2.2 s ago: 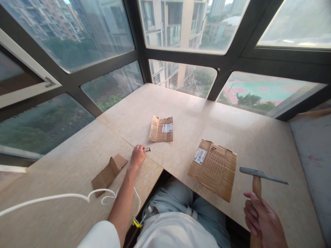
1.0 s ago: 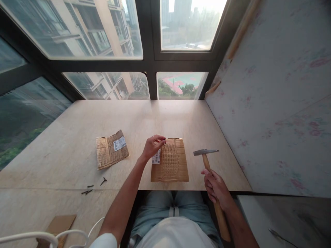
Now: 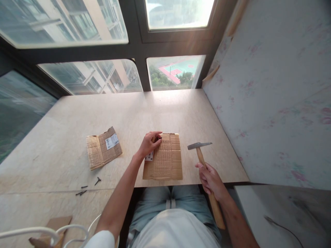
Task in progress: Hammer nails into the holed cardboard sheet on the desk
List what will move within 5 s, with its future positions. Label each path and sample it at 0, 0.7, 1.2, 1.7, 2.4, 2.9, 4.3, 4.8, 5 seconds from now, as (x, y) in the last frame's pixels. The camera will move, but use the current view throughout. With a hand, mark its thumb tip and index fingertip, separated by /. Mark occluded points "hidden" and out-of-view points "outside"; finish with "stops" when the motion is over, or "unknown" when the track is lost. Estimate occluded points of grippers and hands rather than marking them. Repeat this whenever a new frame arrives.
wooden-handled hammer: (206, 176) (191, 160) (192, 156) (189, 155) (189, 154) (191, 151) (192, 151) (183, 158) (183, 159)
right hand: (198, 163)/(196, 167) (181, 150)/(180, 155) (180, 148)/(183, 146) (179, 146)/(184, 149) (177, 146)/(183, 148) (180, 143)/(184, 144) (186, 139)/(186, 143) (173, 150)/(175, 156) (172, 150)/(176, 157)

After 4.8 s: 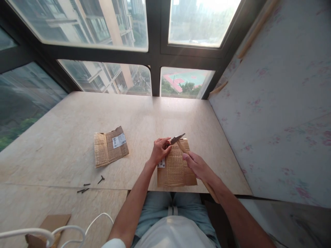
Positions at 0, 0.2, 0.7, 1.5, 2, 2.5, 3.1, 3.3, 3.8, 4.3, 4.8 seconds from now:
wooden-handled hammer: (193, 164) (192, 165) (193, 165) (194, 165) (194, 166) (196, 167) (197, 168) (199, 169) (207, 181) (208, 177) (210, 184)
black nail: (100, 181) (100, 181) (100, 181) (100, 181) (100, 181) (100, 181) (100, 181) (100, 181) (100, 181) (99, 184) (116, 170)
left hand: (170, 146)/(171, 139) (170, 146)/(171, 138) (171, 146)/(171, 139) (171, 147)/(170, 139) (171, 147)/(170, 139) (171, 147)/(170, 139) (170, 147)/(170, 139) (169, 147)/(168, 139) (100, 181)/(101, 175) (99, 184)/(101, 183) (117, 171)/(119, 166)
right hand: (183, 154)/(185, 161) (183, 155)/(185, 163) (183, 155)/(185, 162) (183, 155)/(185, 161) (183, 154)/(185, 161) (186, 154)/(188, 160) (188, 155)/(188, 161) (189, 155)/(190, 162) (198, 164)/(197, 169) (200, 167)/(200, 172) (203, 170)/(201, 175)

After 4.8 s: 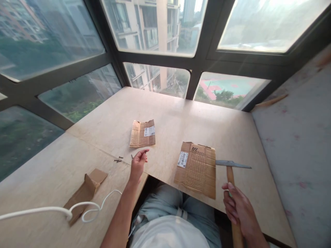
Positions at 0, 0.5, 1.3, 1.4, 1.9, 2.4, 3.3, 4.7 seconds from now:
wooden-handled hammer: (234, 201) (246, 221) (242, 216) (242, 215) (241, 215) (240, 215) (239, 211) (220, 176)
black nail: (145, 152) (194, 142) (198, 147) stops
left hand: (146, 153)/(147, 150) (195, 143)/(195, 140) (199, 147)/(200, 147) (199, 147)/(200, 146) (198, 148)/(200, 147) stops
right hand: (228, 183)/(224, 188) (240, 193)/(233, 199) (236, 190)/(229, 195) (236, 189)/(229, 195) (233, 189)/(227, 194) (232, 189)/(226, 194) (230, 186)/(225, 191) (209, 161)/(210, 168)

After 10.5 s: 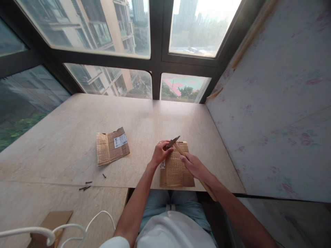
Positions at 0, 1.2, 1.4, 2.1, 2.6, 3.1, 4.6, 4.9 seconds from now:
wooden-handled hammer: (190, 165) (202, 180) (202, 180) (205, 190) (212, 193) (218, 196) stops
black nail: (82, 189) (79, 196) (70, 202) (114, 168) (168, 152) (181, 146) stops
left hand: (173, 148)/(172, 146) (83, 194)/(85, 189) (80, 196)/(84, 192) (120, 167)/(117, 163) (161, 145)/(160, 141) (175, 144)/(175, 143) stops
right hand: (181, 156)/(183, 163) (195, 173)/(195, 177) (195, 174)/(195, 178) (200, 175)/(198, 180) (207, 177)/(205, 183) (212, 178)/(209, 185) (211, 178)/(207, 184) (209, 178)/(206, 184)

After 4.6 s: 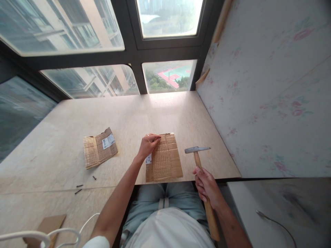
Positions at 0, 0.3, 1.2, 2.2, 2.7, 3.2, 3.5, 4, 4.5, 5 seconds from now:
wooden-handled hammer: (203, 185) (203, 185) (182, 159) stops
right hand: (196, 167)/(195, 174) (195, 168)/(194, 174) (173, 148)/(175, 154) (169, 148)/(174, 154) stops

